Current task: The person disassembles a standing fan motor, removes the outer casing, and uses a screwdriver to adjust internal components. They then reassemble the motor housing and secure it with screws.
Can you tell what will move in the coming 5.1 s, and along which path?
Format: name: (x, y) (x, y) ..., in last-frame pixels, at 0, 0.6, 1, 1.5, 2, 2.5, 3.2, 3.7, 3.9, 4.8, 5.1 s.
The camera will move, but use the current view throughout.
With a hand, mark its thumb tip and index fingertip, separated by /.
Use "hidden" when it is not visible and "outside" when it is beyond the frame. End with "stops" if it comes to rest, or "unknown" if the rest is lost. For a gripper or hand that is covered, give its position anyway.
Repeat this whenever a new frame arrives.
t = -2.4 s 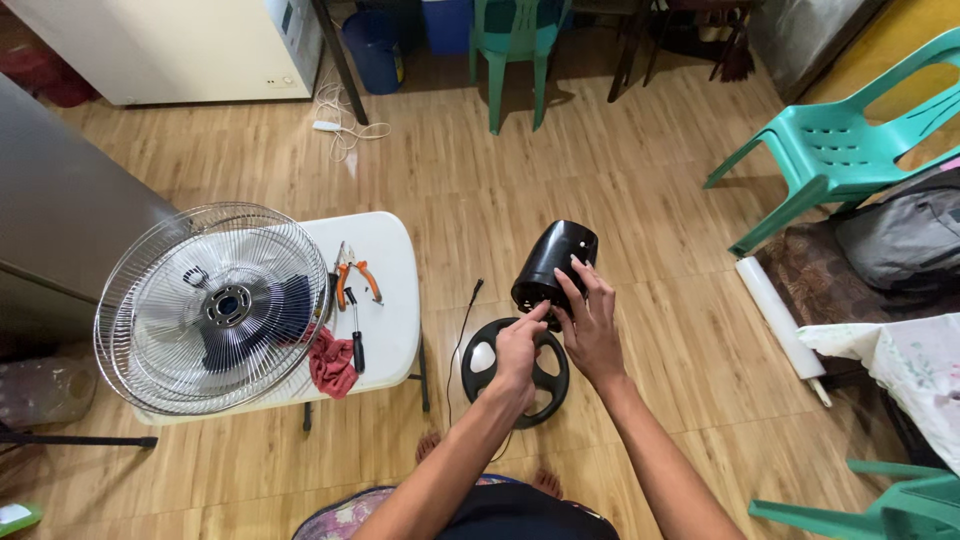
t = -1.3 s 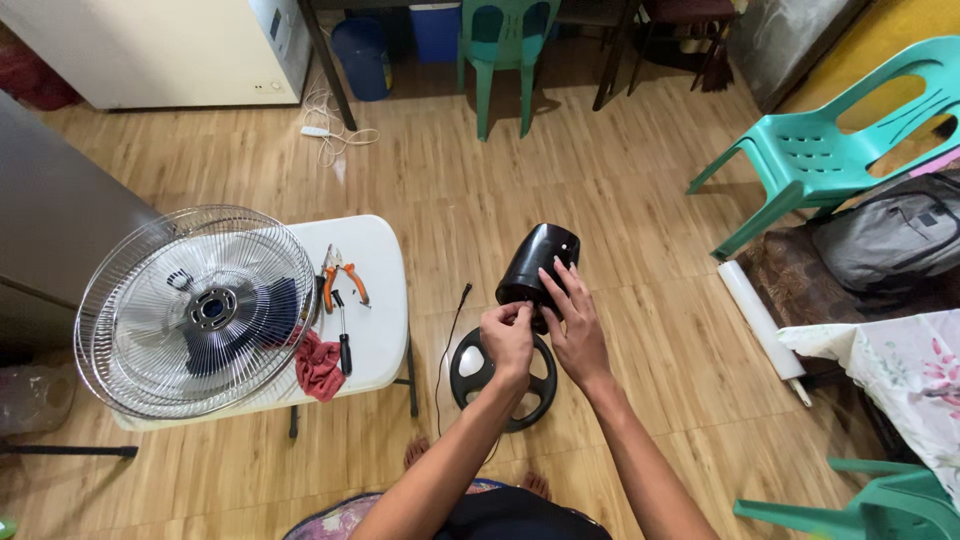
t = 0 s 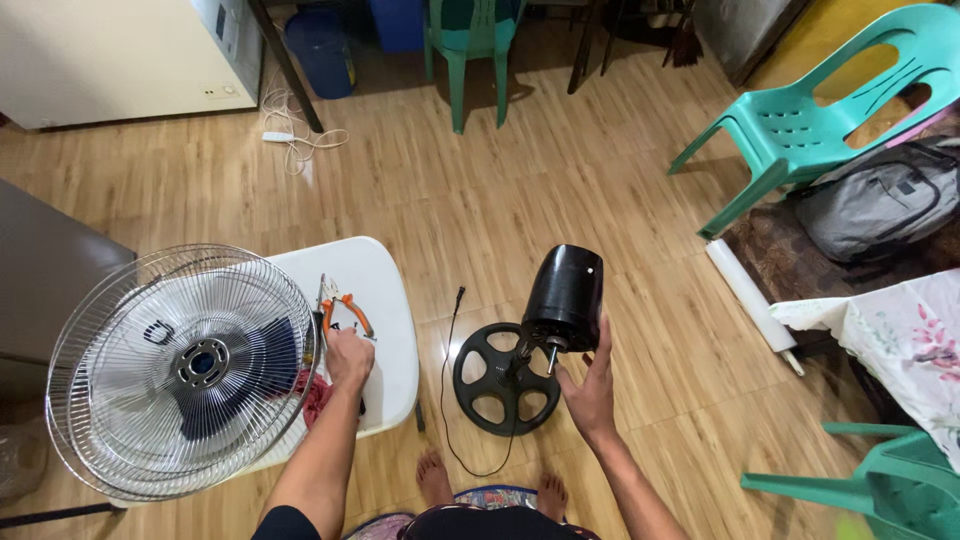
black standing fan with motor head: (562, 305) (565, 303) (575, 300) (576, 304) (568, 325) (649, 221) (597, 221) (593, 222) (609, 229) (614, 229) (598, 226)
left hand: (360, 340)/(355, 334) (495, 296)/(480, 267) (581, 339)/(572, 282) (594, 361)/(545, 278) (509, 346)/(502, 315) (592, 316)/(574, 298) (556, 327)/(541, 350) (560, 328)/(550, 352) (565, 332)/(554, 356) (573, 338)/(569, 357) (567, 335)/(560, 362)
right hand: (558, 365)/(609, 312) (549, 352)/(562, 333) (576, 317)/(563, 299) (571, 312)/(554, 298) (547, 343)/(556, 317) (580, 307)/(572, 261) (537, 305)/(562, 293) (554, 328)/(699, 212) (550, 292)/(725, 216) (544, 281)/(744, 216) (556, 339)/(648, 287)

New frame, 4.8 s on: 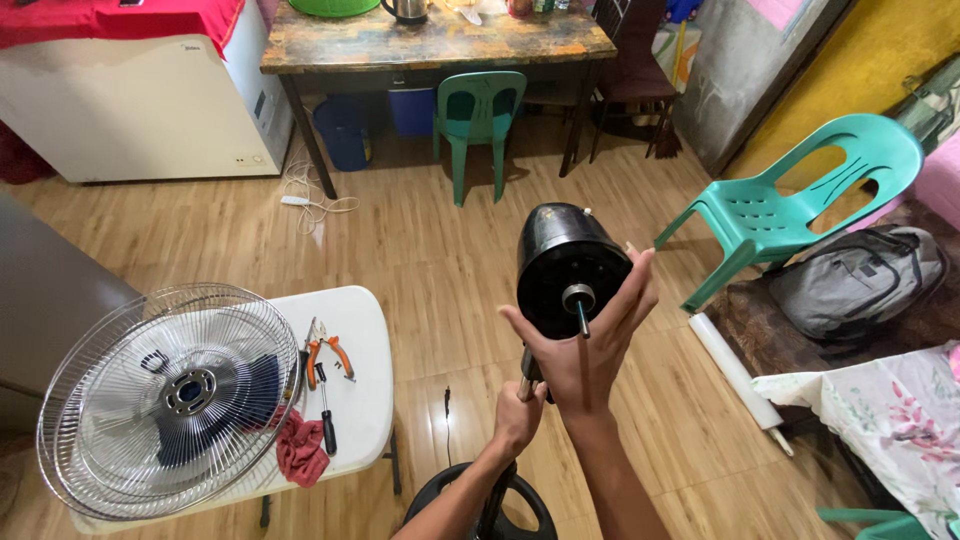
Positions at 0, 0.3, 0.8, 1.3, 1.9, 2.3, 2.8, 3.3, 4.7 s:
black standing fan with motor head: (571, 278) (568, 281) (566, 278) (549, 275) (554, 280) (559, 280) (561, 282) (554, 285) (563, 288)
left hand: (544, 384)/(541, 403) (539, 380)/(532, 407) (537, 385)/(531, 409) (528, 383)/(524, 405) (536, 387)/(523, 406) (539, 390)/(525, 409) (538, 391)/(522, 413) (536, 394)/(522, 412) (539, 392)/(533, 415)
right hand: (501, 310)/(649, 256) (513, 365)/(596, 325) (506, 310)/(635, 267) (488, 309)/(611, 263) (581, 319)/(607, 259) (585, 295)/(629, 241) (634, 269)/(609, 231) (619, 259)/(599, 222) (502, 325)/(603, 262)

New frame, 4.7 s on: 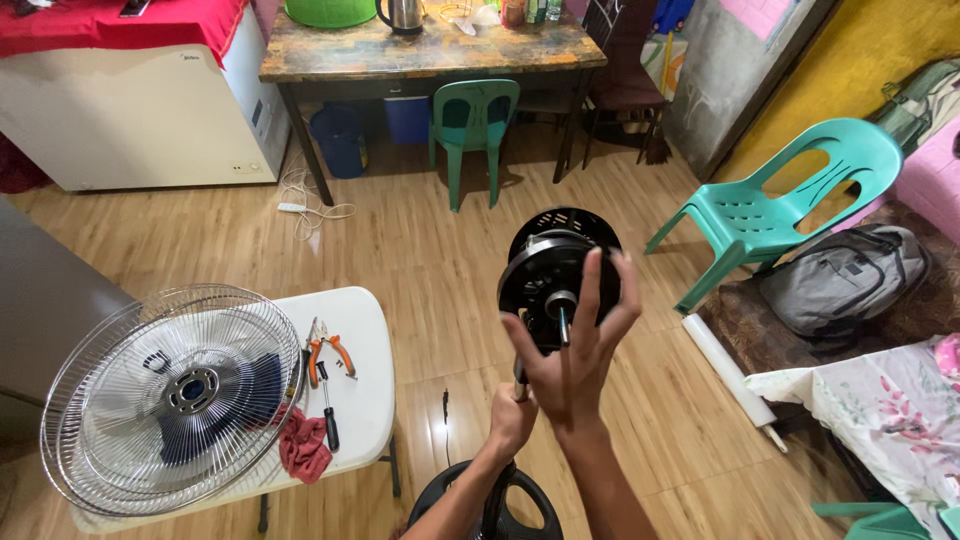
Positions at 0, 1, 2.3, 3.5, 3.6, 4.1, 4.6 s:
black standing fan with motor head: (558, 282) (569, 286) (562, 289) (566, 291) (568, 288) (566, 294) (577, 303)
left hand: (536, 388)/(530, 410) (539, 390)/(533, 411) (535, 394)/(529, 413) (536, 412)/(528, 401) (518, 422)/(505, 399) (345, 376)/(345, 372) (340, 368)/(348, 371)
right hand: (500, 315)/(596, 250) (511, 319)/(628, 274) (502, 334)/(649, 283) (510, 335)/(509, 347) (509, 334)/(515, 347) (504, 341)/(513, 342) (504, 349)/(505, 350)

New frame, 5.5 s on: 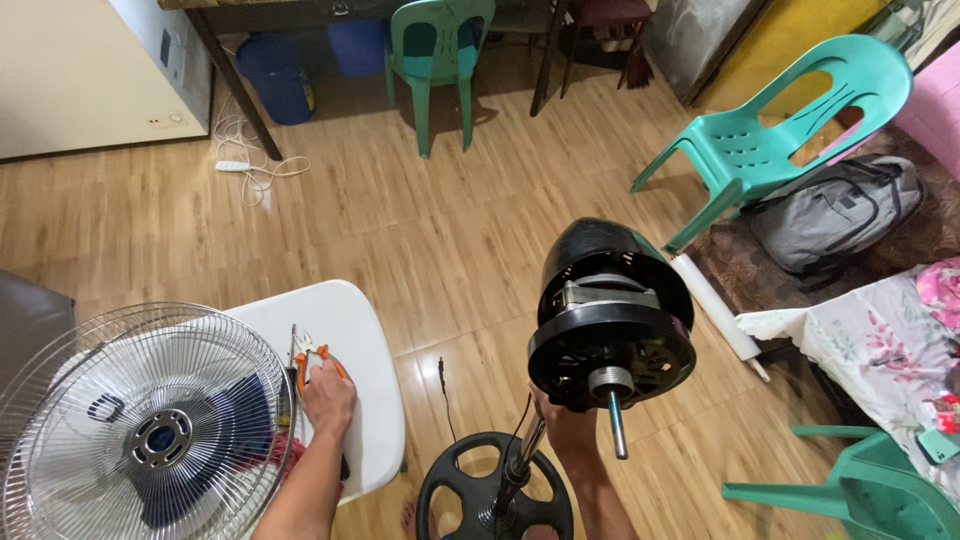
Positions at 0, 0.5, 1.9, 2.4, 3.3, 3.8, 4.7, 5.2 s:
black standing fan with motor head: (609, 330) (612, 326) (612, 261) (622, 273) (619, 284) (603, 287) (599, 309) (595, 308)
small metal screw: hidden hidden (615, 365) (638, 376) (619, 380) (598, 396) (586, 386) (582, 395)
left hand: (338, 374)/(331, 370) (333, 380)/(323, 372) (602, 360)/(602, 350) (621, 374)/(613, 368) (600, 389)/(604, 385) (589, 403)/(589, 404) (589, 404)/(566, 404) (580, 409)/(560, 408)
right hand: (536, 383)/(533, 385) (544, 377)/(537, 371) (535, 329)/(541, 327) (550, 330)/(549, 343) (551, 340)/(552, 350) (540, 346)/(544, 332) (528, 352)/(534, 330) (526, 353)/(526, 340)

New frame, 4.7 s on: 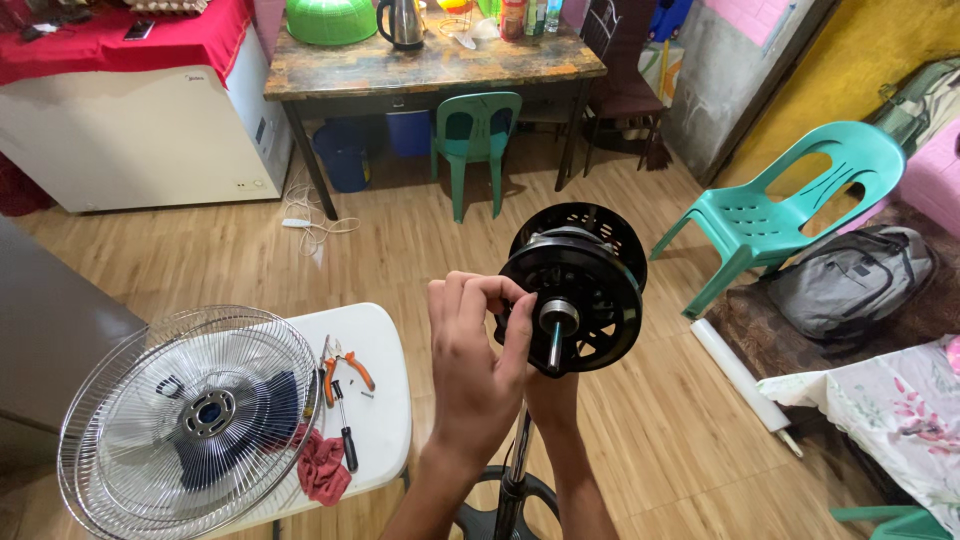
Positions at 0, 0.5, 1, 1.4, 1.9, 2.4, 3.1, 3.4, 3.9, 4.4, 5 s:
black standing fan with motor head: (573, 295) (572, 296) (569, 296) (572, 299) (564, 297) (565, 299) (566, 300) (569, 298) (568, 325) (580, 314) (565, 322)
small metal screw: (533, 297) (531, 305) (530, 305) (530, 302) (524, 315) (525, 301) (520, 314) (512, 325) (474, 328) (535, 331) (533, 322)
left hand: (531, 302)/(517, 304) (526, 308)/(513, 307) (520, 309)/(510, 301) (523, 308)/(513, 305) (521, 318)/(505, 312) (519, 307)/(513, 297) (519, 318)/(505, 306) (514, 332)/(499, 322) (467, 336)/(474, 314) (524, 351)/(530, 322) (524, 351)/(529, 320)
right hand: (515, 327)/(522, 312) (515, 330)/(517, 321) (510, 343)/(519, 326) (511, 338)/(520, 337) (516, 335)/(519, 324) (509, 341)/(518, 323) (513, 338)/(519, 325) (519, 337)/(526, 331) (520, 363)/(519, 367) (527, 352)/(530, 336) (517, 354)/(523, 337)

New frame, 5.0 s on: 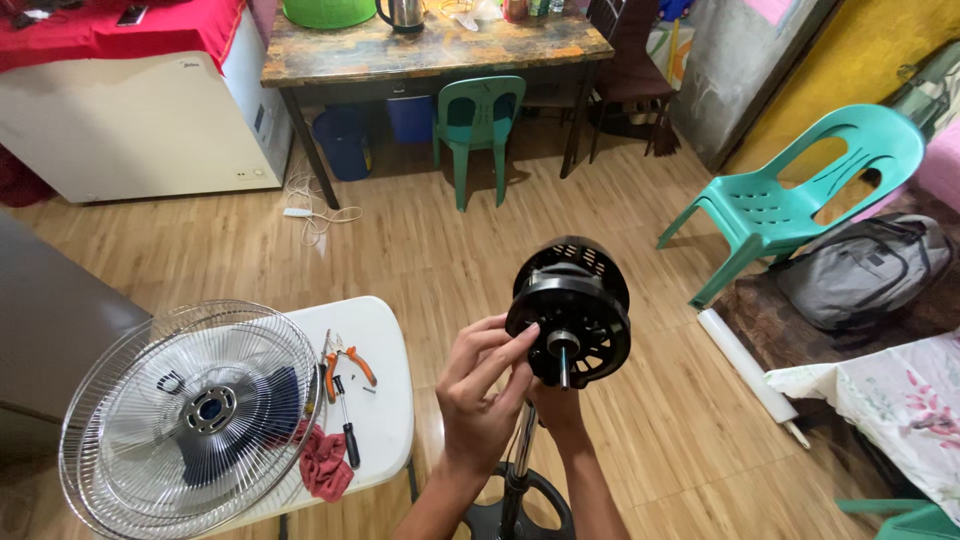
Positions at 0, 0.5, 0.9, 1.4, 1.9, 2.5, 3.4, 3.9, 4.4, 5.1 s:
black standing fan with motor head: (570, 320) (553, 356) (535, 389) (537, 407) (542, 365) (546, 354) (545, 344) (549, 341) stops
small metal screw: (537, 327) (523, 352) hidden hidden hidden hidden hidden hidden hidden hidden
left hand: (528, 356)/(533, 325) (518, 378)/(522, 351) (501, 406)/(504, 387) (501, 416)/(503, 401) (515, 372)/(518, 353) (517, 357)/(521, 342) (514, 351)/(520, 339) (530, 341)/(535, 331) (532, 337)/(539, 325) (536, 336)/(544, 325)
right hand: (521, 352)/(528, 334) (513, 385)/(521, 369) (502, 412)/(510, 396) (497, 425)/(505, 409) (508, 397)/(516, 384) (509, 391)/(518, 372) (522, 381)/(527, 382) (520, 377)/(527, 363) (525, 378)/(529, 365) (525, 391)/(532, 378)

